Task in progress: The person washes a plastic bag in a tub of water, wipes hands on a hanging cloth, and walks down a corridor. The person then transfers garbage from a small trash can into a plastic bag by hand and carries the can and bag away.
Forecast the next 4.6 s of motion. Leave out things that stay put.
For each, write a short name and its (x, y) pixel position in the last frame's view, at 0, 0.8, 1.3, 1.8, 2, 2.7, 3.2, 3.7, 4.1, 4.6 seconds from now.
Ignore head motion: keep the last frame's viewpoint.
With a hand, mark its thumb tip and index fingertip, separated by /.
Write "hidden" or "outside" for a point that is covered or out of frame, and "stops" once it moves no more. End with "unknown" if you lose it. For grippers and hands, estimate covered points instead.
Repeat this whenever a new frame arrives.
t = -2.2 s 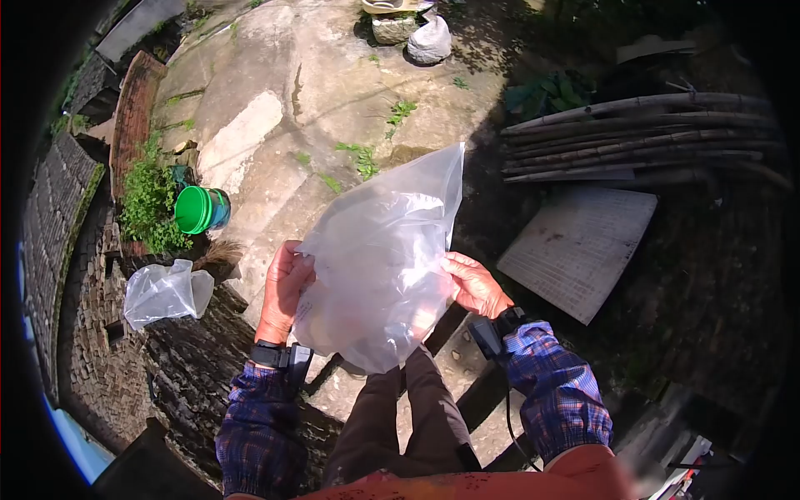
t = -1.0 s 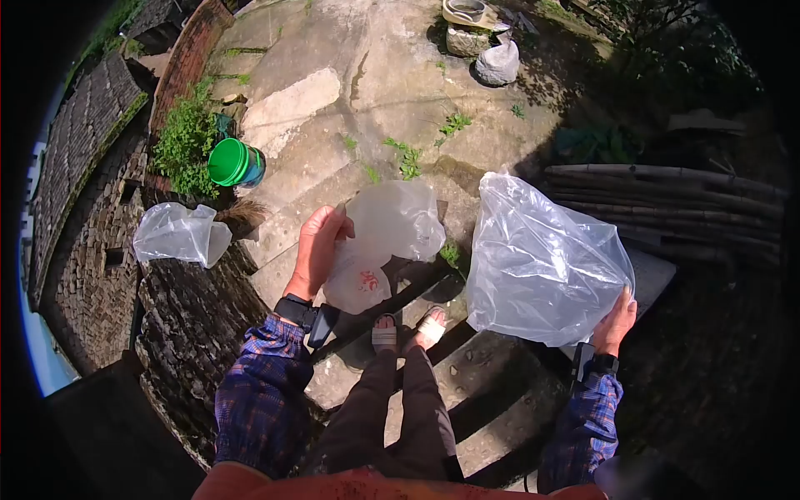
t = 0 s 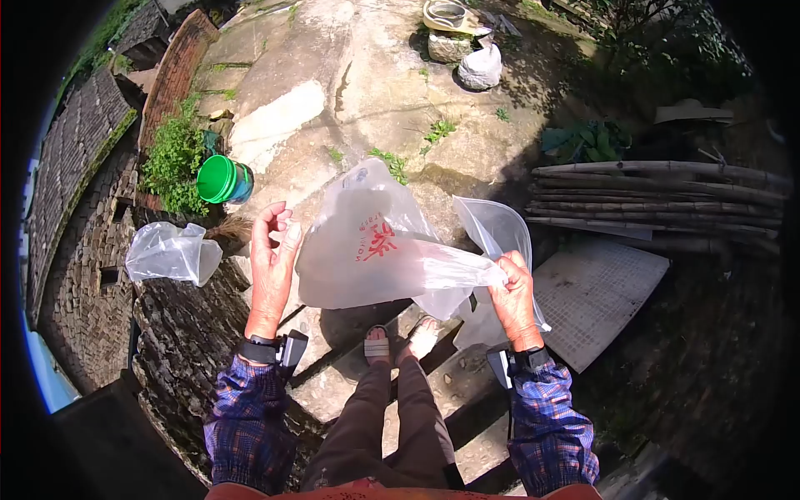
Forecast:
clear plastic bag: (498, 237) (526, 252) (450, 316) (510, 318) (559, 267) (497, 266) (531, 287) (614, 170) (583, 264) (588, 360)
white plastic bag with red logo: (375, 244) (417, 201) (394, 222) (423, 226) (421, 211) (415, 192) (465, 227) (542, 215) (475, 288) (505, 349)
left hand: (314, 240)/(296, 214) (328, 163)/(344, 160) (401, 253)/(400, 248) (307, 186)/(323, 195) (342, 170)/(359, 193) (334, 179)/(314, 150) (431, 146)/(443, 137) (497, 204)/(500, 181) (463, 262)/(475, 264) (542, 358)/(543, 346)
right hand: (483, 276)/(491, 277) (483, 279)/(490, 248) (425, 280)/(433, 279) (533, 276)/(540, 280) (519, 280)/(550, 244) (515, 198)/(513, 204) (534, 198)/(544, 203) (604, 201)/(612, 197) (535, 284)/(568, 251) (555, 405)/(590, 391)

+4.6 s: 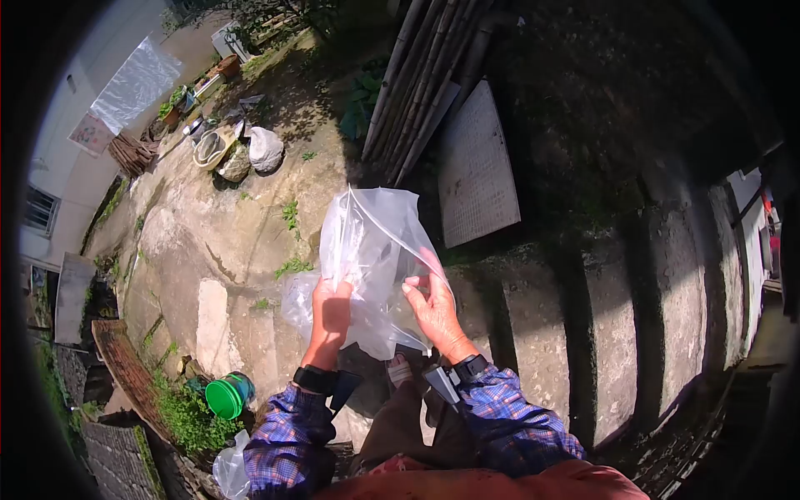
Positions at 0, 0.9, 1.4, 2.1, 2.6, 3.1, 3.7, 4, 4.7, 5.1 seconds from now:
clear plastic bag: (385, 244) (736, 279) (760, 270) hidden hidden hidden hidden hidden hidden (696, 27)
white plastic bag with red logo: (319, 306) (754, 265) (781, 197) hidden hidden hidden hidden hidden hidden hidden
left hand: (348, 283)/(351, 275) (717, 244)/(716, 238) (761, 234)/(757, 229) unknown
right hand: (406, 291)/(422, 251) (745, 307)/(758, 291) (761, 295)/(761, 297) unknown

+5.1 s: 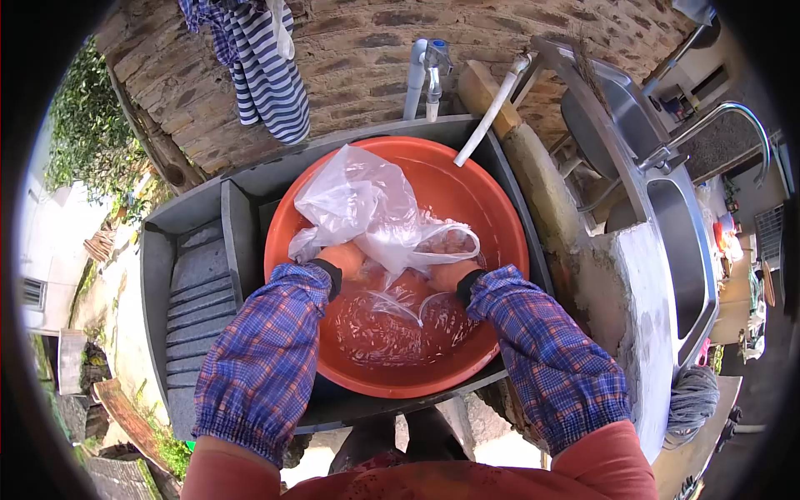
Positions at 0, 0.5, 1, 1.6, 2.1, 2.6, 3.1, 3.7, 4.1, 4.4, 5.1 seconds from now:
clear plastic bag: (402, 294) (400, 262) (385, 255) (395, 271) (403, 252) (381, 230) (399, 200) (411, 196) (397, 195) (409, 218) (439, 255)
white plastic bag with red logo: (362, 206) (366, 201) (324, 204) (352, 210) (291, 277) stops
left hand: (359, 280)/(362, 255) (341, 257)/(353, 249) (334, 251)/(333, 188) (357, 286)/(370, 247) (357, 246)/(359, 238) (320, 168)/(324, 170) (316, 178)/(318, 180) (268, 156)/(272, 161) (275, 187)/(272, 197) (301, 146)/(297, 168) (309, 265)/(340, 252)
right hand: (427, 278)/(418, 254) (450, 231)/(444, 219) (438, 226)/(429, 187) (430, 273)/(426, 268) (450, 206)/(444, 202) (437, 215)/(441, 219) (490, 89)/(493, 95) (527, 71)/(515, 60) (473, 51)/(477, 58) (533, 126)/(540, 113) (475, 147)/(457, 151)

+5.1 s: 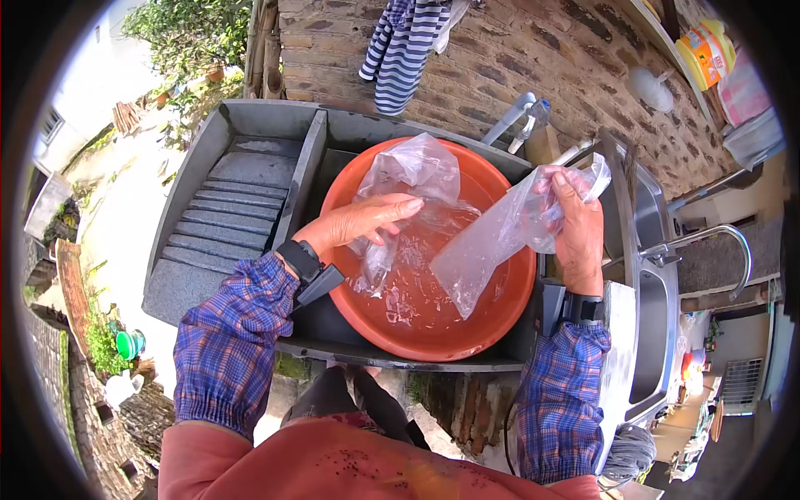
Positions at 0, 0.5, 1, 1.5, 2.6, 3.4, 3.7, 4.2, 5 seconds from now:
clear plastic bag: (506, 231) (513, 224) (491, 256) (459, 272) (471, 278) (490, 281) (496, 281) (456, 284) (452, 265)
left hand: (413, 196)/(417, 207) (454, 284)/(438, 232) (421, 270)/(418, 236) (392, 283)/(398, 267) (370, 270)/(376, 256) (366, 251)/(375, 243) (429, 260)/(418, 270) (407, 291)/(435, 246) (407, 235)/(408, 228)
right hand: (559, 175)/(546, 173) (566, 175)/(554, 162) (541, 242)/(535, 233) (517, 255)/(509, 237) (507, 305)/(522, 270) (526, 294)/(540, 285) (532, 287)/(539, 280) (443, 311)/(442, 294) (483, 260)/(490, 255)

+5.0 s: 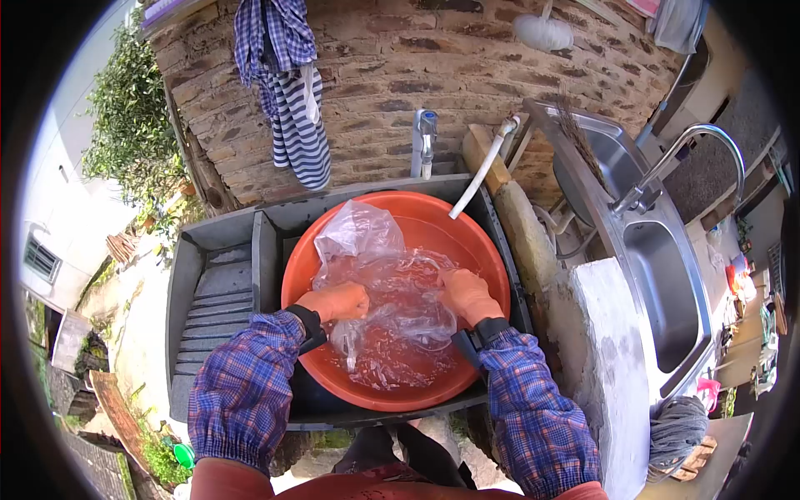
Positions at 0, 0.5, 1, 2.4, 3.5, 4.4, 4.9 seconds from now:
clear plastic bag: (406, 312) (384, 310) (402, 312) stops
navy and white striped cloth: (298, 131) (298, 131) (298, 131) (271, 135) (269, 146) (328, 155) (328, 155)
left hand: (362, 297)/(362, 290) (287, 148)/(267, 129) (227, 58)/(227, 64) (252, 136)/(268, 139) (300, 189)/(307, 166) (357, 402)/(362, 384) (449, 473)/(456, 465)
right hand: (442, 295)/(449, 286) (384, 257)/(384, 238) (320, 78)/(312, 64) (266, 155)/(255, 157) (247, 192)/(245, 178) (405, 470)/(394, 456) outside

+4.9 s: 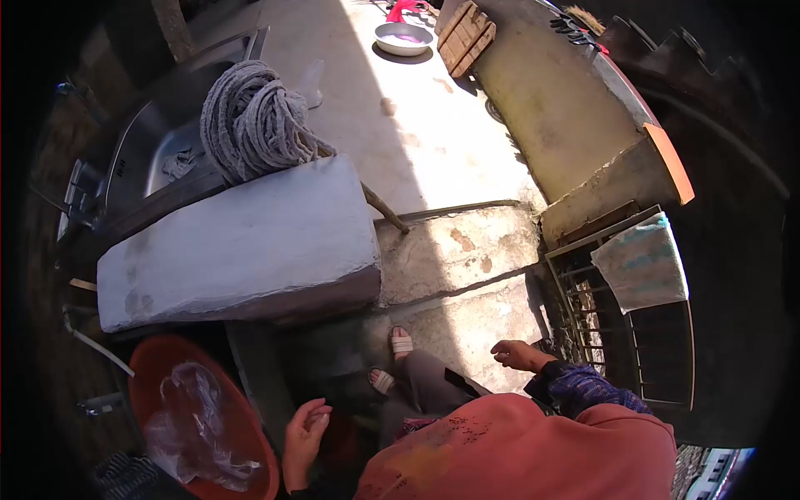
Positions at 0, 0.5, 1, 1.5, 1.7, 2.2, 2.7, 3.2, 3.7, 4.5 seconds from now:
left hand: (323, 416)/(321, 401) (374, 343)/(369, 343) (433, 184)/(428, 192) (352, 104)/(350, 112) (330, 69)/(329, 77) (312, 40)/(306, 45) outside outside outside outside
right hand: (494, 358)/(493, 354) (522, 282)/(520, 281) (522, 161)/(518, 162) (451, 84)/(447, 88) (458, 61)/(457, 66) (461, 39)/(462, 43) outside outside outside outside

